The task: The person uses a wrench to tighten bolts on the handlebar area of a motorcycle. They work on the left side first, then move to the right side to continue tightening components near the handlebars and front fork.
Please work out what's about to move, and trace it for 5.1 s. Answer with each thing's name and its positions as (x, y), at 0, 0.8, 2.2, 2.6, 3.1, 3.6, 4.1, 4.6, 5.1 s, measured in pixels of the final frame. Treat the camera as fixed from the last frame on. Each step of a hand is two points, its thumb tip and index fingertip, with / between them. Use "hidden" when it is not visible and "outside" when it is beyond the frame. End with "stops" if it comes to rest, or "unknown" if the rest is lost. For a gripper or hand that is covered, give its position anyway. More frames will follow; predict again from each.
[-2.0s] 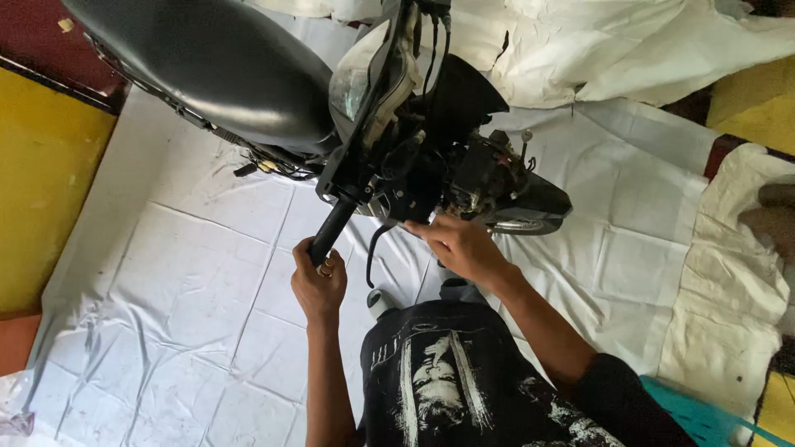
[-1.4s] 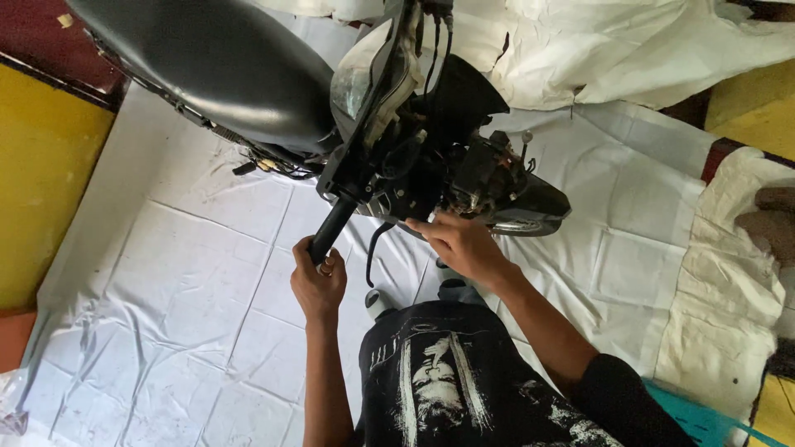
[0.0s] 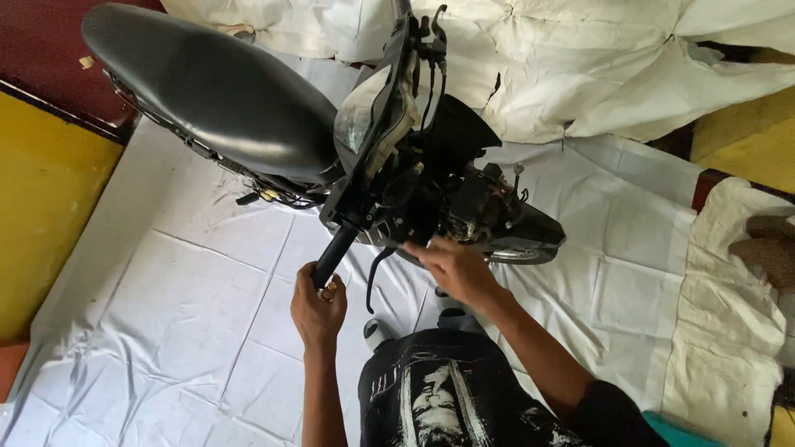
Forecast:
small toothbrush-like brush: (401, 247) (401, 251) (405, 249) (411, 234) (407, 248) (415, 239) (415, 242) (406, 251) (410, 244)
right hand: (426, 262)/(408, 253) (423, 263)/(407, 256) (433, 265)/(414, 257) (435, 251)/(417, 241) (434, 264)/(413, 253) (437, 256)/(424, 249) (440, 256)/(419, 245) (431, 268)/(413, 252) (433, 257)/(416, 243)

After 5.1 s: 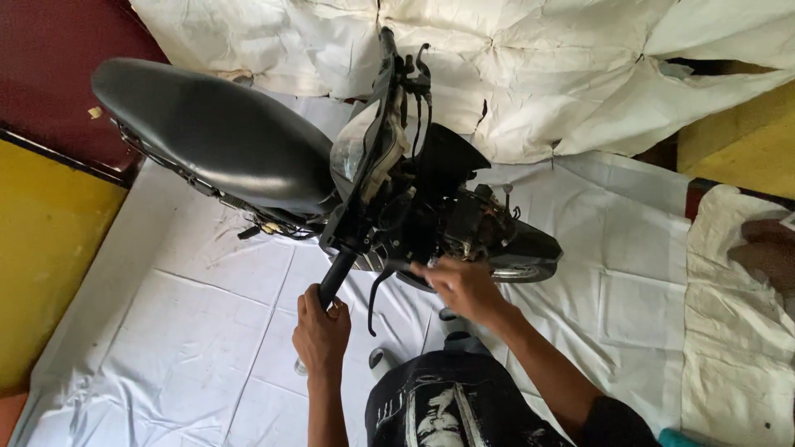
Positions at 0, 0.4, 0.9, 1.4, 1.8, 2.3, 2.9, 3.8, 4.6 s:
small toothbrush-like brush: (409, 267) (407, 269) (406, 274) (408, 267) (406, 270) (405, 265) (406, 265) (405, 262) (391, 259)
left hand: (336, 303)/(318, 287) (334, 305)/(317, 288) (334, 303)/(317, 286) (336, 304)/(317, 287) (334, 306)/(317, 288) (334, 304)/(318, 288) (334, 305)/(319, 289) (335, 304)/(320, 288) (316, 308)/(301, 289)
right hand: (432, 279)/(414, 266) (433, 281)/(416, 269) (431, 289)/(411, 274) (431, 279)/(413, 266) (429, 285)/(412, 272) (426, 279)/(411, 265) (428, 277)/(408, 264) (428, 279)/(418, 275) (412, 273)/(408, 276)

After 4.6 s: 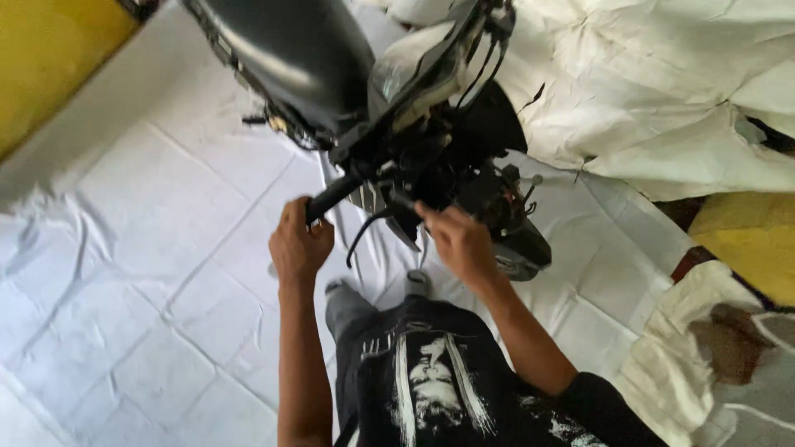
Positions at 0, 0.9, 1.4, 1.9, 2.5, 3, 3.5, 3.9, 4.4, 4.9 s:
small toothbrush-like brush: (412, 204) (426, 208) (412, 231) (421, 217) (418, 215) (405, 215) (412, 208) (408, 229) (405, 233) (420, 227)
left hand: (317, 224)/(309, 199) (331, 272)/(332, 265) (320, 275)/(325, 278) (327, 278)/(331, 277) (334, 224)/(319, 209) (339, 224)/(325, 206) (343, 232)/(328, 207) stops
right hand: (428, 225)/(422, 226) (441, 231)/(431, 221) (427, 248)/(415, 239) (436, 234)/(426, 224) (436, 234)/(426, 227) (438, 226)/(415, 220) (439, 224)/(411, 213) (433, 249)/(416, 239) (415, 253)/(413, 256) (431, 243)/(423, 234)

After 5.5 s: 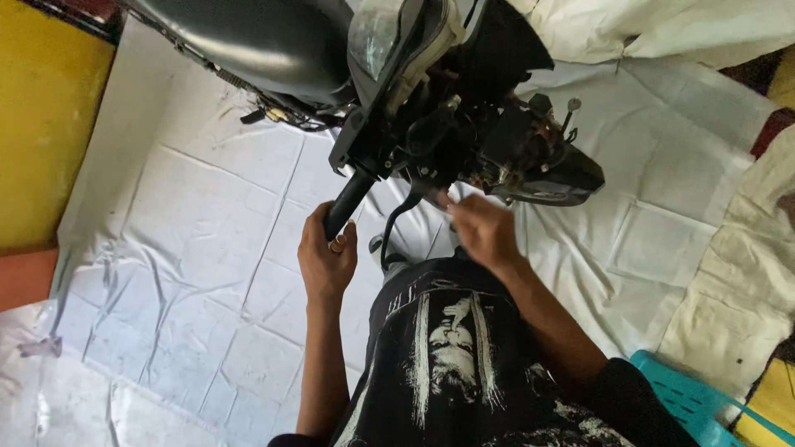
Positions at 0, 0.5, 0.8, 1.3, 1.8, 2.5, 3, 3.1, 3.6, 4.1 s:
small toothbrush-like brush: (436, 195) (406, 230) (405, 229) (408, 220) (409, 233) (401, 219) (407, 240) (402, 221) (400, 235) (434, 198)
left hand: (352, 223)/(331, 203) (352, 222)/(335, 202) (355, 220)/(338, 200) (356, 220)/(337, 207) (349, 220)/(336, 209) (349, 219)/(332, 210) (343, 219)/(329, 210) (342, 218)/(328, 210) (350, 217)/(330, 204) (361, 250)/(339, 217)
right hand: (453, 211)/(444, 211) (419, 233)/(410, 230) (417, 230)/(405, 227) (420, 225)/(409, 221) (423, 237)/(410, 239) (419, 223)/(407, 224) (418, 246)/(406, 245) (422, 228)/(411, 225) (429, 242)/(409, 235) (451, 209)/(440, 198)

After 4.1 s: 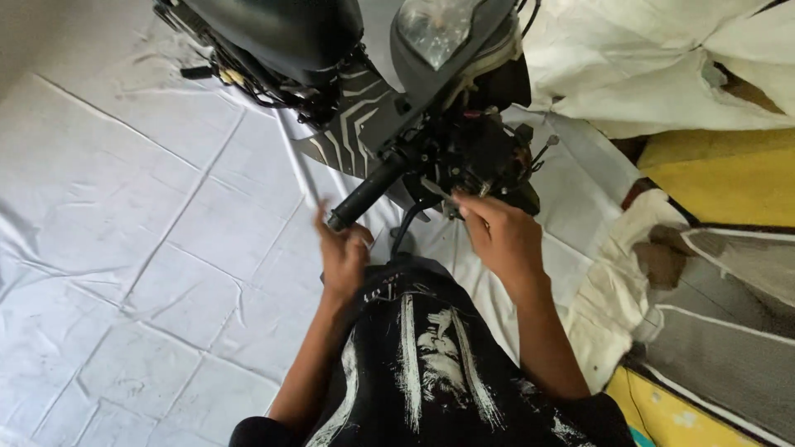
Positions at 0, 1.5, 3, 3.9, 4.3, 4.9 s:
small toothbrush-like brush: (447, 195) (442, 215) (423, 260) (413, 275) (427, 242) (441, 221)
left hand: (358, 235)/(326, 197) (352, 247)/(370, 239) (388, 245)/(398, 211) stops
right hand: (464, 209)/(451, 196) (475, 218)/(460, 229) (449, 257)/(439, 259) (442, 273)/(434, 275) (461, 246)/(448, 245) (473, 231)/(465, 231)

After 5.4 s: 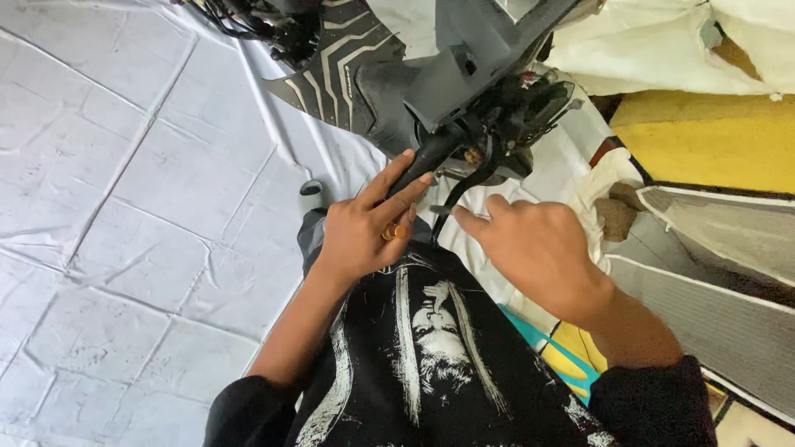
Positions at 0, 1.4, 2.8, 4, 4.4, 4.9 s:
small toothbrush-like brush: (448, 210) (450, 215) (460, 206) (484, 182) (492, 162) (460, 192)
left hand: (407, 209)/(430, 178) (412, 206)/(433, 175) (409, 207)/(432, 178) (400, 205)/(423, 172) (391, 201)/(413, 176) (403, 183)/(397, 150)
right hand: (495, 220)/(462, 212) (495, 224)/(467, 216) (503, 216)/(471, 202) (498, 196)/(491, 183) (509, 178)/(499, 166) (481, 196)/(467, 191)

